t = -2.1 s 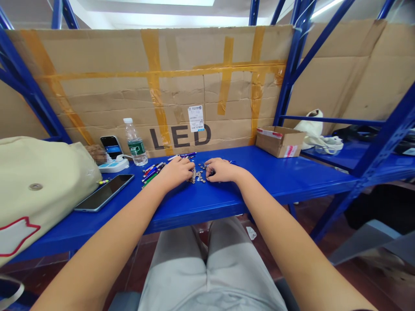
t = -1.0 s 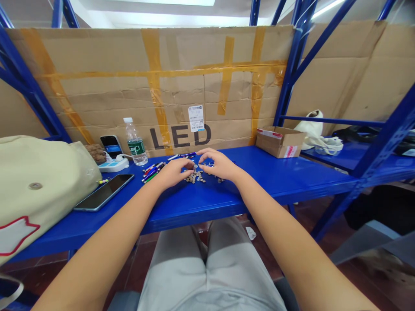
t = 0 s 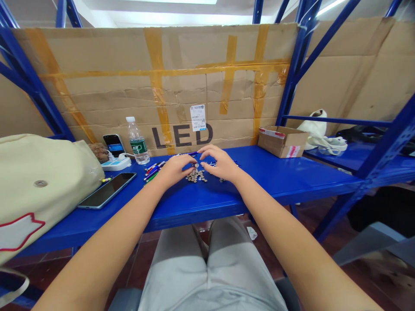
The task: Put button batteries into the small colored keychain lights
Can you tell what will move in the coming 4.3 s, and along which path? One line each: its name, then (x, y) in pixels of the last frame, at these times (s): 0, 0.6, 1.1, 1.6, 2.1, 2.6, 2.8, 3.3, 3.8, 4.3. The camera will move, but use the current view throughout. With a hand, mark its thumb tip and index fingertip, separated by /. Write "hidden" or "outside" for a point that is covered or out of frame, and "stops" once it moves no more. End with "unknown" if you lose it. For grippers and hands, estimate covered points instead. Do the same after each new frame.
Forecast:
right hand: (203, 163)/(200, 162) (206, 183)/(205, 181) (202, 170)/(201, 168) (201, 168)/(199, 165) (210, 180)/(209, 178) (207, 177)/(205, 176) (202, 166)/(201, 165) (199, 168)/(198, 167) (201, 179)/(199, 177) (200, 179)/(200, 178)

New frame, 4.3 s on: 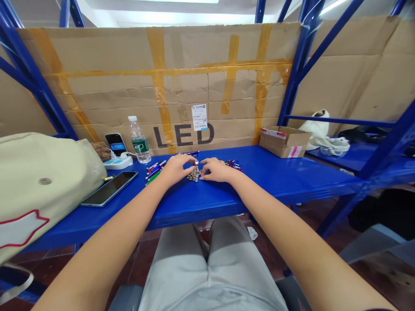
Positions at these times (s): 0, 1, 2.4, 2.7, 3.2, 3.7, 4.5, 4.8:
left hand: (194, 166)/(196, 164) (196, 168)/(198, 166) (120, 175)/(117, 167) (122, 168)/(122, 159) (199, 165)/(200, 164) (194, 166)/(195, 165) (198, 169)/(199, 170) (200, 169)/(201, 170)
right hand: (202, 178)/(201, 178) (200, 160)/(198, 161) (202, 159)/(201, 159) (202, 159)/(202, 159) (202, 163)/(199, 161) (208, 177)/(207, 175) (201, 165)/(201, 164) (198, 165)/(198, 165)

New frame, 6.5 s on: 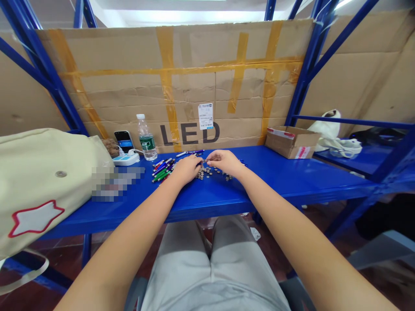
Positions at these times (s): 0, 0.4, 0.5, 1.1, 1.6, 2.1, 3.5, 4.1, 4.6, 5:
blue keychain light body: (200, 163) (201, 164) (201, 164) (201, 164) (203, 163) (205, 159) (203, 158) (198, 156) stops
left hand: (200, 166)/(203, 164) (202, 167)/(204, 165) (202, 167)/(204, 165) (202, 167)/(204, 164) (207, 165)/(208, 165) (208, 159)/(211, 165) (206, 160)/(206, 158) (203, 158)/(202, 154) (203, 157)/(202, 156) (204, 159)/(204, 158)
right hand: (208, 163)/(207, 160) (211, 163)/(207, 162) (212, 162)/(206, 161) (212, 162)/(206, 155) (210, 158)/(210, 154) (209, 153)/(213, 154) (211, 156)/(210, 156) (237, 162)/(233, 161) (221, 162)/(217, 160) (222, 162)/(219, 161)

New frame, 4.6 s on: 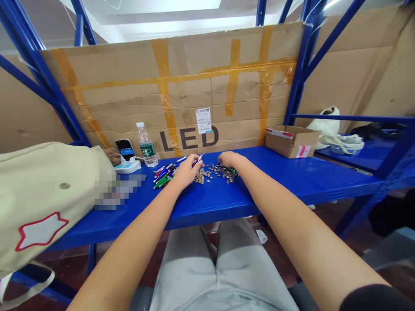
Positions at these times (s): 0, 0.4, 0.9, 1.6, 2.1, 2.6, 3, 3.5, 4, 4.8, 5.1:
metal keychain cap with clasp: hidden hidden hidden (221, 162) (210, 161) (202, 163) (202, 166) (205, 163) (204, 163) hidden hidden
left hand: (202, 162)/(201, 161) (203, 163)/(204, 163) (204, 164)/(205, 164) (204, 165)/(205, 164) (199, 161)/(200, 159) (200, 159)/(199, 166) (199, 160)/(197, 167) (202, 165)/(202, 169) (202, 166)/(203, 167) (194, 153)/(193, 152) (180, 164)/(179, 164)
right hand: (221, 165)/(217, 163) (222, 165)/(219, 165) (214, 165)/(216, 164) (216, 158)/(221, 160) (207, 153)/(209, 159) (200, 164)/(204, 168) (202, 168)/(206, 169) (205, 161)/(206, 168) (205, 163)/(207, 169) (217, 153)/(217, 152) (215, 157)/(214, 157)

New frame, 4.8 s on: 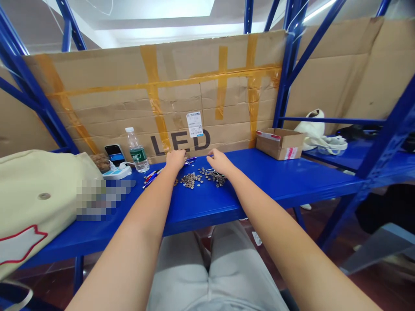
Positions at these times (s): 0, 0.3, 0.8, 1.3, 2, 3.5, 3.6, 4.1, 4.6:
colored keychain light body: hidden hidden (170, 167) (181, 175) stops
left hand: (186, 157)/(185, 156) (171, 168)/(171, 168) (173, 170)/(172, 169) (187, 177)/(187, 175) (185, 175)/(186, 172) stops
right hand: (208, 156)/(208, 155) (206, 160)/(204, 161) (205, 179)/(203, 179) (194, 169)/(193, 169) (190, 171)/(188, 167) (190, 172)/(188, 171) (189, 173)/(188, 172) (194, 172)/(191, 169) (196, 178)/(194, 177)

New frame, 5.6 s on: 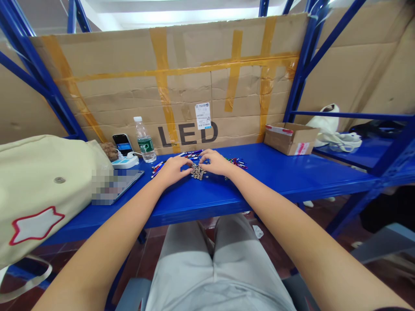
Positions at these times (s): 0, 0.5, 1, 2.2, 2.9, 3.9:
metal keychain cap with clasp: hidden hidden hidden (219, 163) (198, 161) (198, 161)

